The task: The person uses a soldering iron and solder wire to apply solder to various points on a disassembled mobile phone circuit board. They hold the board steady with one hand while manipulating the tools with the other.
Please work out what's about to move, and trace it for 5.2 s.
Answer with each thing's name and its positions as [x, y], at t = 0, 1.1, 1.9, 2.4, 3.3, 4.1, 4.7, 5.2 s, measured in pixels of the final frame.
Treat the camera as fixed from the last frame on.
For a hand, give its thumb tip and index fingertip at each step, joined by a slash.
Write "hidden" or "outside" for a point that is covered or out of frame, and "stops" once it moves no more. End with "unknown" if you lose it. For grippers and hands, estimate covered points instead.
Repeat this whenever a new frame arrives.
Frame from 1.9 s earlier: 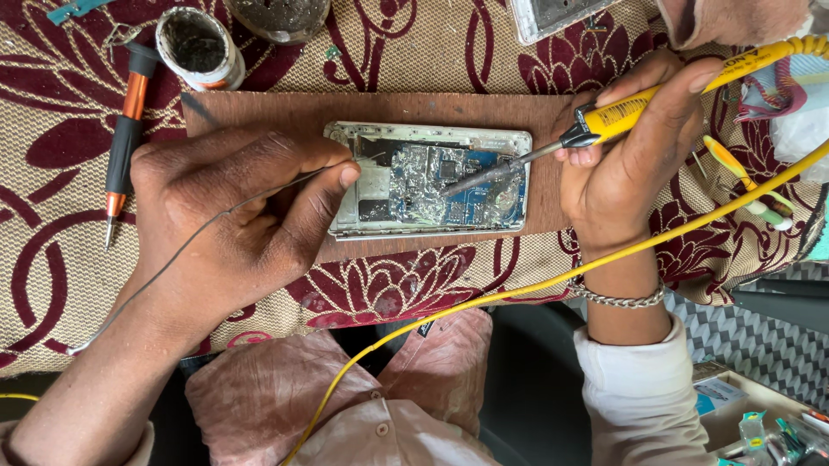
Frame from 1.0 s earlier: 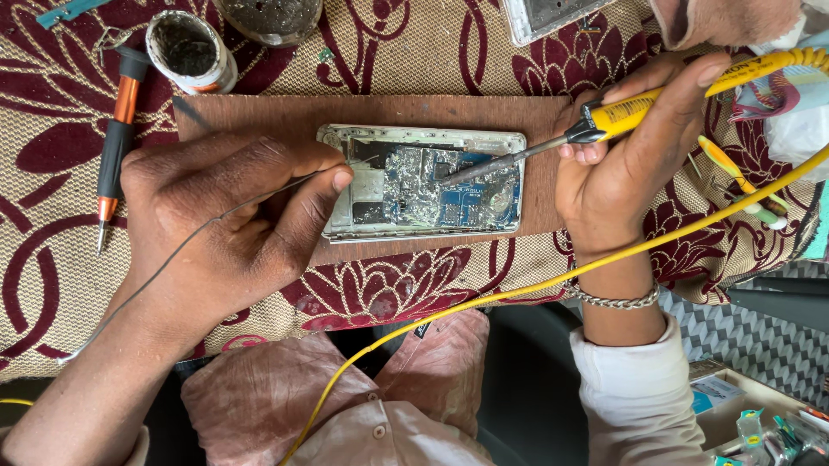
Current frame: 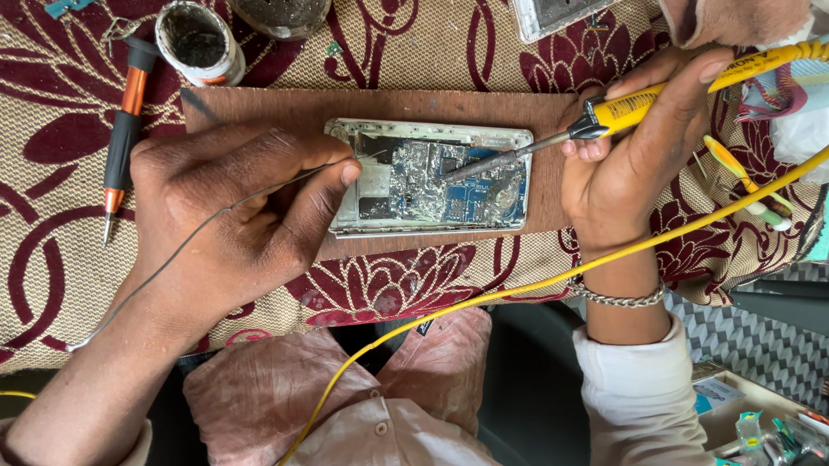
right hand: [724, 91]/[636, 116] [695, 60]/[633, 109] [668, 63]/[645, 82] [661, 76]/[638, 89] [683, 71]/[634, 111] [684, 63]/[641, 96] [672, 58]/[633, 101] [679, 65]/[632, 111]

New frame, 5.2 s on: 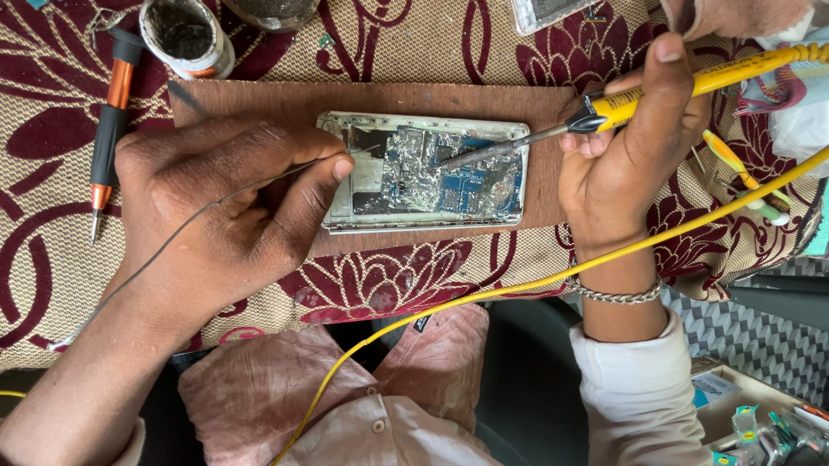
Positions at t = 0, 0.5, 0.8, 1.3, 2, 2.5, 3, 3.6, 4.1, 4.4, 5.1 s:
yellow soldering iron: [618, 107] [615, 111] [614, 112] [615, 113] [620, 131] [632, 116] [620, 114] [612, 111] [628, 121] [616, 122] [616, 119]
thin solder wire: [210, 205] [210, 205] [211, 206] [213, 204] [214, 203] [217, 198] [202, 207] [228, 241] [250, 268] [273, 285] [298, 291]
left hand: [340, 162]/[330, 142] [337, 160]/[330, 143] [342, 164]/[332, 147] [341, 166]/[331, 150] [344, 160]/[338, 140] [335, 161]/[328, 141] [328, 148]/[321, 130] [355, 188]/[359, 177] [355, 186]/[351, 182] [353, 200]/[351, 187] [352, 196]/[338, 206]
right hand: [677, 58]/[629, 105] [674, 64]/[627, 110] [670, 61]/[627, 105] [658, 68]/[645, 83] [641, 99]/[640, 99] [681, 72]/[663, 77] [669, 73]/[651, 83] [659, 73]/[641, 74] [710, 90]/[628, 114] [699, 92]/[621, 117] [702, 95]/[623, 109]

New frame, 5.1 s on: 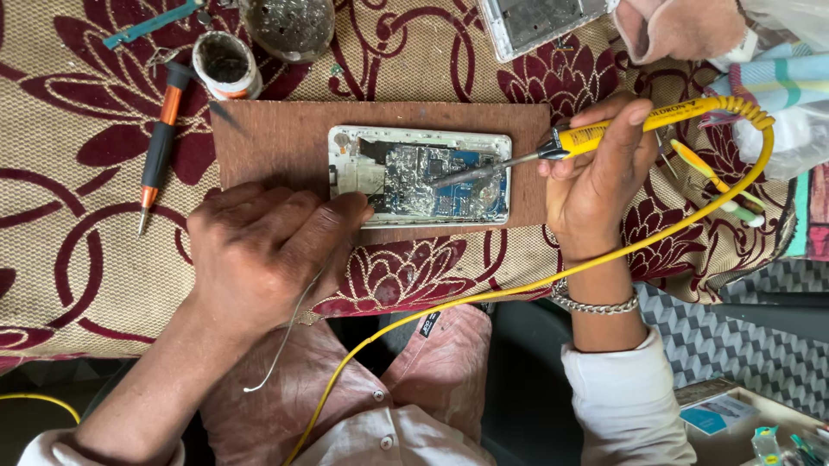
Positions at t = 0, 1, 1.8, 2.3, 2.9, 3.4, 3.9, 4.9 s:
left hand: [356, 206]/[345, 214] [349, 211]/[353, 203] [342, 216]/[349, 203] [347, 214]/[350, 203] [350, 208]/[347, 203] [349, 214]/[344, 205] [349, 217]/[343, 208] [354, 211]/[352, 203]
right hand: [648, 116]/[589, 131] [646, 116]/[587, 128] [654, 119]/[587, 125] [653, 119]/[589, 126] [668, 116]/[592, 121] [656, 119]/[591, 129] [655, 118]/[591, 123] [664, 118]/[588, 122]

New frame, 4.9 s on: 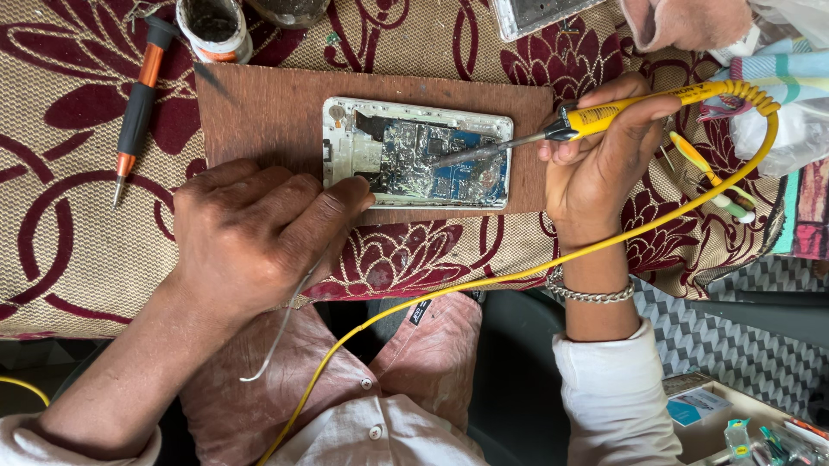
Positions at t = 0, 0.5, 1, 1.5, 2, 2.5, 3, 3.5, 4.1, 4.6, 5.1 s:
thin solder wire: [307, 277] [301, 278] [327, 274] [336, 272] [344, 269] [344, 269] [343, 269] [342, 268] [343, 269] stops
left hand: [358, 194]/[357, 185] [361, 214]/[353, 198] [375, 202]/[350, 194] [373, 198]/[345, 195] [373, 195]/[337, 208] [372, 196]/[343, 200] [370, 196]/[341, 197] [366, 194]/[340, 192] [369, 196]/[344, 190] [368, 191]/[339, 198] [365, 194]/[343, 192]
right hand: [675, 112]/[596, 112] [674, 112]/[599, 112] [673, 112]/[596, 112] [663, 111]/[593, 116] [659, 108]/[593, 117] [675, 112]/[600, 111] [687, 110]/[611, 116] [687, 110]/[618, 112] [686, 108]/[616, 110] [673, 96]/[605, 123] [669, 87]/[604, 118]

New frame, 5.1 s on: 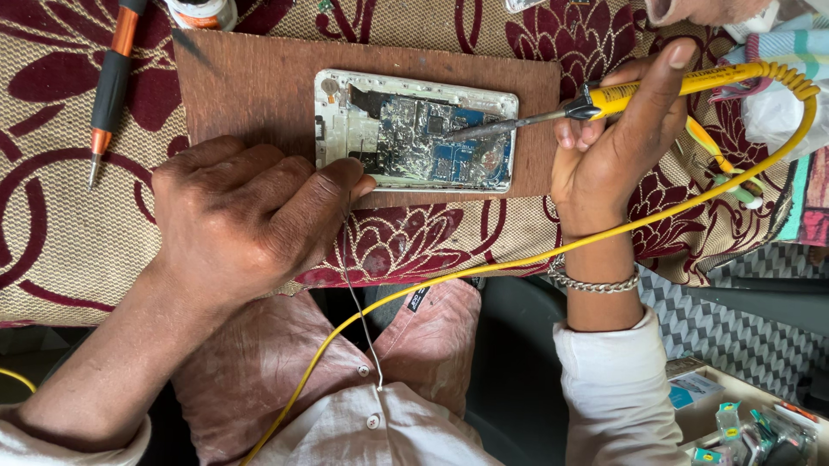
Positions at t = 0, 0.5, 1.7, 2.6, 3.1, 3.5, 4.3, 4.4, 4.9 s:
right hand: [688, 67]/[614, 102] [671, 59]/[623, 93] [659, 63]/[628, 87] [695, 64]/[632, 96] [656, 65]/[624, 91] [658, 71]/[629, 80] [703, 66]/[641, 92] [704, 65]/[641, 93] [703, 73]/[635, 98]

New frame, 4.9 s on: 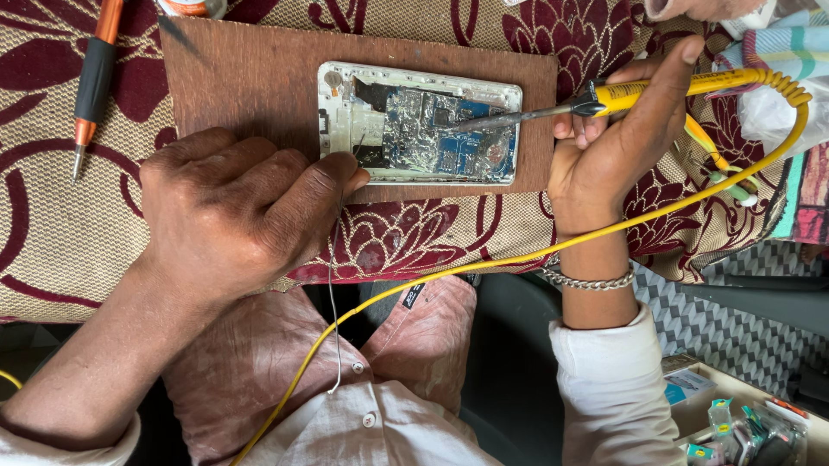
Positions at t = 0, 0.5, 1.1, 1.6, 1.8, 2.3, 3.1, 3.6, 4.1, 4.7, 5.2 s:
right hand: [700, 67]/[631, 92] [698, 70]/[629, 97] [715, 72]/[640, 89] [703, 79]/[636, 104] [704, 77]/[635, 102] [725, 65]/[644, 91] [700, 71]/[632, 97] [697, 74]/[631, 97] [701, 68]/[628, 98] stops

